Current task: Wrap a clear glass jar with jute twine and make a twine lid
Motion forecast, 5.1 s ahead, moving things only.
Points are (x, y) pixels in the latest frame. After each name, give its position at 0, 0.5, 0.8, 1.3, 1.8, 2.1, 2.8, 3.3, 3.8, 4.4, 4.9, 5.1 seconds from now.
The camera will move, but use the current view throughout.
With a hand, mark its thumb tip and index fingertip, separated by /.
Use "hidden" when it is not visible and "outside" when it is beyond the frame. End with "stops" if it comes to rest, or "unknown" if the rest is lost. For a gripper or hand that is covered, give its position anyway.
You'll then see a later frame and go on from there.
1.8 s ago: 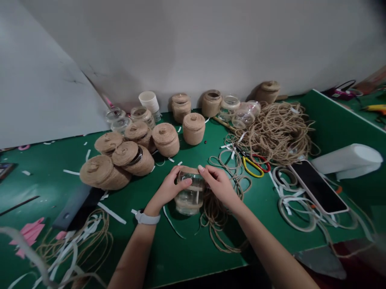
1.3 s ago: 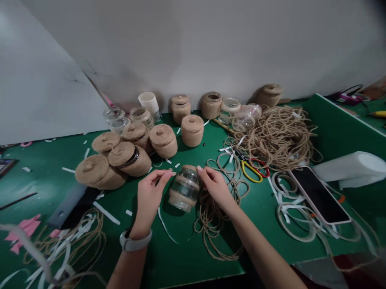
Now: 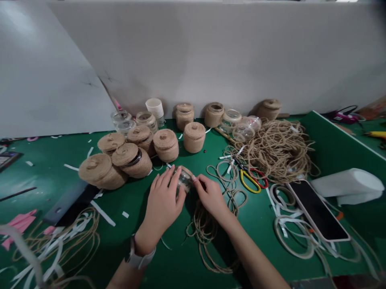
clear glass jar partly wrapped in twine: (182, 185) (182, 191) (181, 189) (176, 187) (183, 188) (182, 189) (179, 193) (179, 188) (176, 185) (177, 182) (184, 191) (187, 188)
loose length of jute twine: (209, 224) (208, 225) (208, 226) (207, 227) (207, 230) (207, 229) (204, 229) stops
left hand: (183, 187)/(182, 168) (187, 186)/(183, 168) (181, 184)/(184, 171) (184, 187)/(181, 169) (183, 186)/(186, 172) (182, 187)/(187, 173) (181, 184)/(180, 170) (185, 195)/(182, 170) (178, 180)/(173, 166) (186, 184)/(181, 166) (184, 180)/(186, 169) (186, 185)/(191, 174)
right hand: (193, 177)/(195, 189) (196, 181)/(198, 193) (196, 182)/(198, 194) (196, 183)/(198, 196) (198, 186)/(201, 199) (197, 186)/(199, 198) (198, 185)/(198, 197) (195, 187)/(193, 198) (197, 187)/(194, 197) (197, 185)/(195, 196) (199, 186)/(197, 196) (199, 186)/(198, 198)

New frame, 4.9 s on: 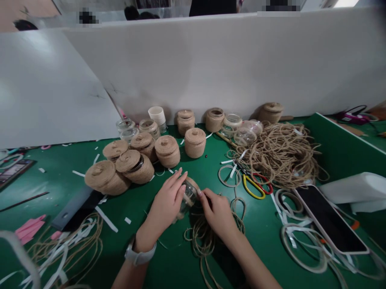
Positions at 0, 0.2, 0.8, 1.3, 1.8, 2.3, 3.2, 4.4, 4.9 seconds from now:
clear glass jar partly wrapped in twine: (185, 197) (187, 194) (178, 191) (178, 189) (181, 191) (184, 193) (183, 194) (183, 194) (181, 190)
left hand: (185, 186)/(187, 174) (187, 191)/(192, 180) (183, 187)/(179, 171) (186, 192)/(178, 171) (186, 187)/(182, 174) (184, 190)/(190, 180) (188, 194)/(185, 176) (189, 191)/(187, 176) (187, 189)/(184, 173)

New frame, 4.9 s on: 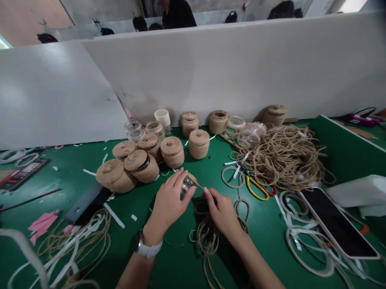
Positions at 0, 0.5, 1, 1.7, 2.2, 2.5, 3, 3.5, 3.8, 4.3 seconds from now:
clear glass jar partly wrapped in twine: (185, 189) (189, 200) (192, 197) (186, 191) (185, 194) (188, 194) (188, 193) (180, 191) (181, 191) (176, 192)
left hand: (191, 188)/(189, 173) (194, 190)/(193, 175) (192, 191)/(197, 179) (193, 189)/(184, 172) (195, 185)/(184, 177) (195, 187)/(186, 174) (199, 189)/(189, 177) (189, 178)/(183, 175) (191, 179)/(183, 173) (184, 171)/(182, 174)

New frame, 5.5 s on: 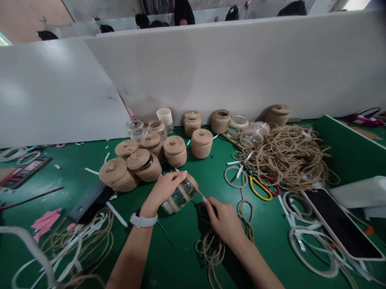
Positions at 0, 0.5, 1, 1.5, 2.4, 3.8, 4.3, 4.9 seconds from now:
clear glass jar partly wrapped in twine: (180, 194) (185, 191) (192, 191) (194, 190) (194, 192) (195, 195) (194, 192) (190, 189)
loose length of jute twine: (215, 243) (212, 241) (216, 236) (213, 235) (215, 233) (211, 233) (209, 232) (211, 230)
left hand: (187, 171)/(188, 176) (194, 198)/(188, 173) (198, 191)/(193, 172) (202, 197)/(201, 176) (201, 195)/(197, 175) (200, 195)/(197, 176) (195, 189)/(197, 177) (186, 185)/(192, 174)
right hand: (205, 199)/(206, 212) (202, 198)/(203, 211) (209, 192)/(208, 203) (208, 191)/(207, 201) (209, 189)/(210, 199) (208, 190)/(209, 205) stops

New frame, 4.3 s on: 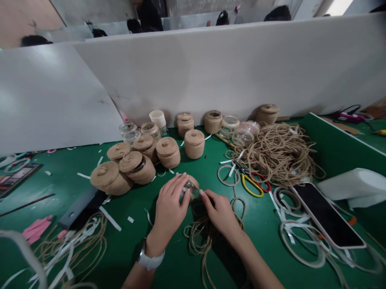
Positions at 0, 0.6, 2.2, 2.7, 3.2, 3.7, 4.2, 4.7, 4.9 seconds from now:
clear glass jar partly wrapped in twine: (186, 192) (182, 189) (179, 186) (176, 184) (182, 190) (184, 192) (185, 196) stops
loose length of jute twine: (203, 231) (205, 230) (227, 202) (227, 202) (227, 202) (232, 201) stops
left hand: (187, 190)/(190, 177) (179, 186)/(184, 175) (184, 185)/(183, 174) (183, 187)/(184, 173) (188, 194)/(188, 175) (188, 193)/(187, 173) (189, 191)/(187, 174) (184, 190)/(189, 176) (184, 189)/(189, 175)

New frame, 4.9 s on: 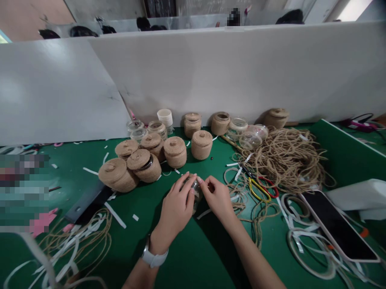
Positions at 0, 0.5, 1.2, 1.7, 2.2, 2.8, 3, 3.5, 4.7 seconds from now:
clear glass jar partly wrapped in twine: (192, 197) (191, 193) (191, 189) (187, 192) (194, 203) (193, 202) (194, 203) (193, 204) (188, 204)
loose length of jute twine: (241, 203) (242, 202) (241, 203) (240, 203) (241, 200) (241, 198) (241, 198) (240, 199) (239, 214)
left hand: (191, 189)/(196, 175) (195, 190)/(195, 177) (199, 187)/(192, 175) (195, 182)/(192, 171) (202, 177)/(200, 182) (195, 176)/(199, 183) (198, 181)/(201, 183) (193, 180)/(200, 181) (192, 181)/(193, 181)
right hand: (199, 178)/(205, 191) (201, 181)/(205, 192) (200, 181)/(203, 193) (199, 180)/(203, 192) (203, 178)/(207, 189) (203, 181)/(209, 193) (203, 182)/(209, 192) (199, 181)/(205, 193) (231, 179)/(232, 183)

